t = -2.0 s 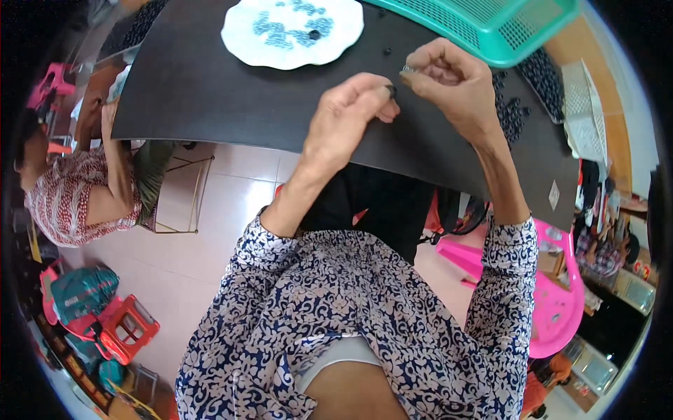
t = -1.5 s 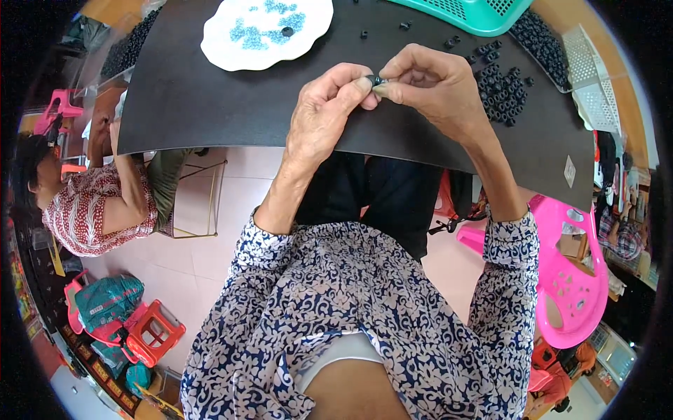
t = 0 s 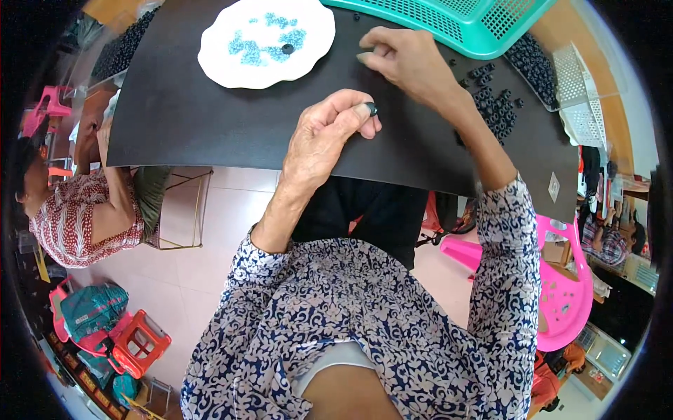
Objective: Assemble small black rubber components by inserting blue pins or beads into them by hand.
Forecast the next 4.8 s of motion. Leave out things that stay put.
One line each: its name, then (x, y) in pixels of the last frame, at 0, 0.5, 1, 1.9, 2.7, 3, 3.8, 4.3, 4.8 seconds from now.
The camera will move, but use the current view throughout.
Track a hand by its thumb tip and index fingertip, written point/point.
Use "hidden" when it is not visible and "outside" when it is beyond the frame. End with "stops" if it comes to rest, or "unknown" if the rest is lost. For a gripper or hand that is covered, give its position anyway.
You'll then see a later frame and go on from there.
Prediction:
black rubber cap: (371, 108) (367, 103) (374, 102) (381, 111) (383, 113) (390, 111) stops
small black rubber plug: (369, 63) (375, 73) (389, 108) (388, 113) (389, 118) (396, 117) hidden hidden hidden
left hand: (365, 107)/(376, 108) (359, 103)/(373, 102) (367, 102)/(377, 102) (379, 114)/(384, 111) (381, 113)/(389, 111) (387, 110)/(396, 110) (389, 101)/(400, 122) (390, 102)/(392, 131) (382, 104)/(394, 128)
right hand: (369, 57)/(369, 45) (382, 81)/(374, 66) (398, 117)/(390, 102) (395, 126)/(396, 109) (391, 128)/(394, 116) (396, 124)/(397, 112) (389, 122)/(391, 96) (394, 113)/(392, 97) (391, 119)/(386, 99)

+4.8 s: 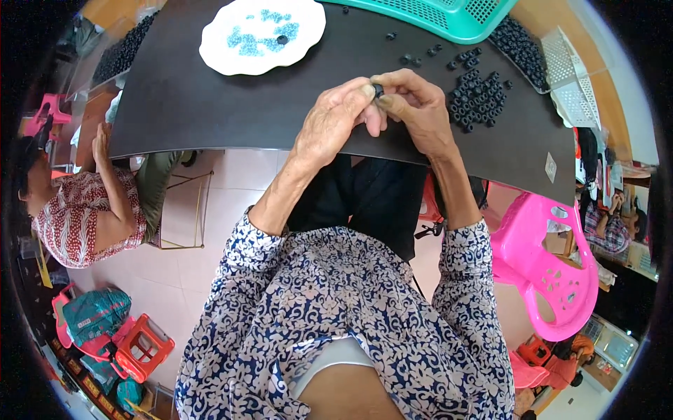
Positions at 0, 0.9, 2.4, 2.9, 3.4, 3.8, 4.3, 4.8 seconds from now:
left hand: (367, 85)/(381, 109) (372, 82)/(384, 107) (348, 76)/(364, 93) (358, 80)/(370, 97) (371, 94)/(381, 108) (378, 99)/(384, 111) (382, 106)/(388, 111) (391, 116)/(395, 120)
right hand: (378, 99)/(371, 81) (381, 101)/(374, 79) (384, 112)/(389, 102) (521, 39)/(522, 35) (416, 32)/(410, 22) (413, 39)/(408, 32) (413, 39)/(407, 33) (353, 19)/(353, 14)

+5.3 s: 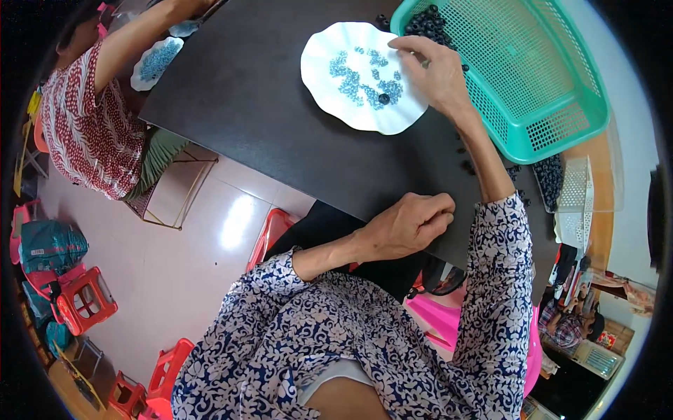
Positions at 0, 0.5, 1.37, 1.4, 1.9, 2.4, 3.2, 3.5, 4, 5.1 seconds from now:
black rubber cap: (472, 162) (472, 162) (472, 162) (472, 162) (472, 162) (472, 162) (472, 162) (472, 162) (469, 161) (450, 195)
left hand: (448, 219)/(446, 212) (451, 217)/(449, 211) (450, 216)/(450, 210) (450, 215)/(449, 209) (449, 202)/(448, 197) (450, 208)/(450, 202) (437, 202)/(437, 202) (464, 172)/(469, 164) (467, 163)/(476, 155) (448, 197)/(450, 195)
right hand: (403, 56)/(395, 48) (411, 55)/(398, 49) (382, 63)/(383, 57) (383, 62)/(384, 57) (390, 62)/(387, 56) (363, 63)/(359, 56) (458, 199)/(462, 193) (453, 208)/(457, 204) (457, 217)/(461, 211) (454, 208)/(459, 198)

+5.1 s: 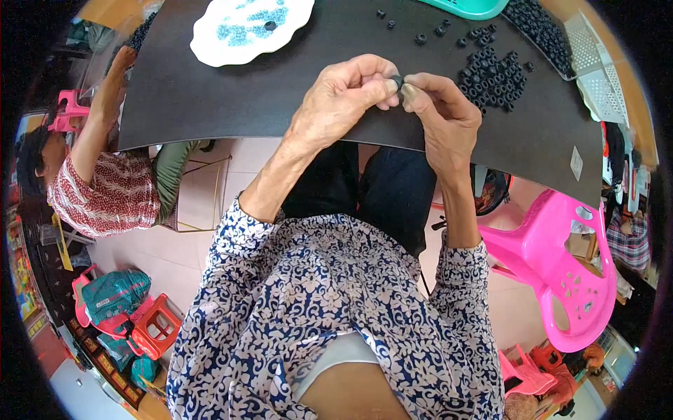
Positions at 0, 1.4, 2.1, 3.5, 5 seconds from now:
black rubber cap: (396, 81) (385, 79) (374, 69) (381, 64) (377, 69)
small black rubber plug: (391, 24) (391, 24) (385, 34) (407, 62) (401, 71)
left hand: (389, 83)/(398, 81) (375, 77)/(392, 81) (363, 69)/(382, 68) (370, 63)/(386, 61) (367, 66)/(383, 68)
right hand: (408, 93)/(409, 79) (408, 72)/(403, 68) (391, 42)/(386, 30) (413, 63)/(407, 51) (408, 79)/(404, 65)

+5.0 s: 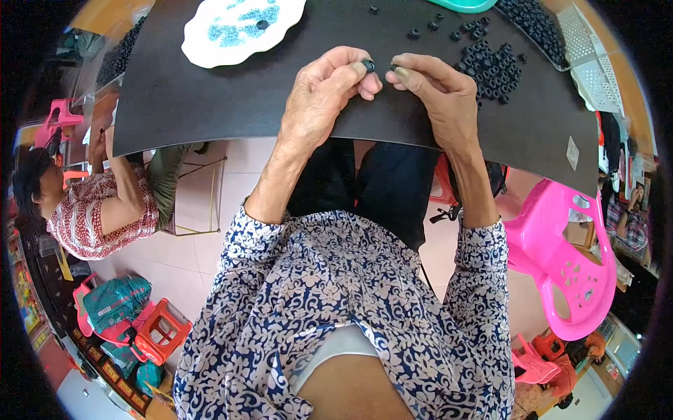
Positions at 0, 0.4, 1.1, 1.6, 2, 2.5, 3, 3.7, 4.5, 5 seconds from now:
black rubber cap: (368, 66) (375, 72) (376, 73) (380, 77) (387, 81) (389, 80) (387, 71) (408, 71) hidden hidden
small black rubber plug: (393, 67) (389, 74) (383, 76) (387, 81) hidden hidden hidden hidden hidden hidden
left hand: (357, 64)/(374, 65) (368, 73)/(378, 71) (371, 76)/(381, 70) (374, 80)/(386, 72) (378, 78)/(394, 79) (383, 82)/(394, 79) (376, 67)/(397, 79) (363, 67)/(383, 81) (372, 69)/(390, 84) (372, 82)/(384, 86)
right hand: (401, 75)/(396, 61) (398, 82)/(397, 65) (393, 89)/(391, 74) (394, 92)/(393, 74) (393, 92)/(394, 69) (391, 89)/(394, 70) (399, 71)/(392, 57) (410, 84)/(408, 62) (447, 14)/(445, 6) (422, 34)/(426, 28)

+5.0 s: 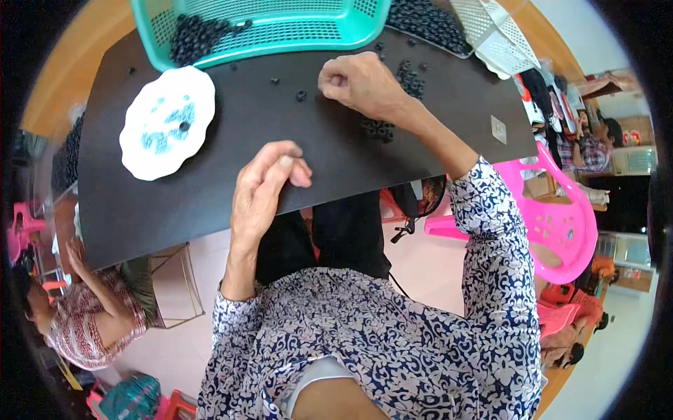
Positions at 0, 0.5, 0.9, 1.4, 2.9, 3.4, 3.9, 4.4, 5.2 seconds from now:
black rubber cap: (301, 96) (301, 96) (301, 96) (301, 96) (260, 182) hidden hidden hidden hidden
left hand: (291, 157)/(303, 154) (290, 159)/(301, 158) (288, 161)/(298, 158) (302, 160)/(311, 155) (263, 168)/(278, 160) (292, 173)/(295, 165) (300, 172)/(297, 166) stops
right hand: (327, 86)/(329, 78) (417, 46)/(413, 37) (429, 9)/outside (315, 94)/(304, 81) (291, 164)/(278, 152) (212, 92)/(209, 89) (183, 82)/(181, 78) (161, 110)/(149, 114) (159, 90)/(154, 93)

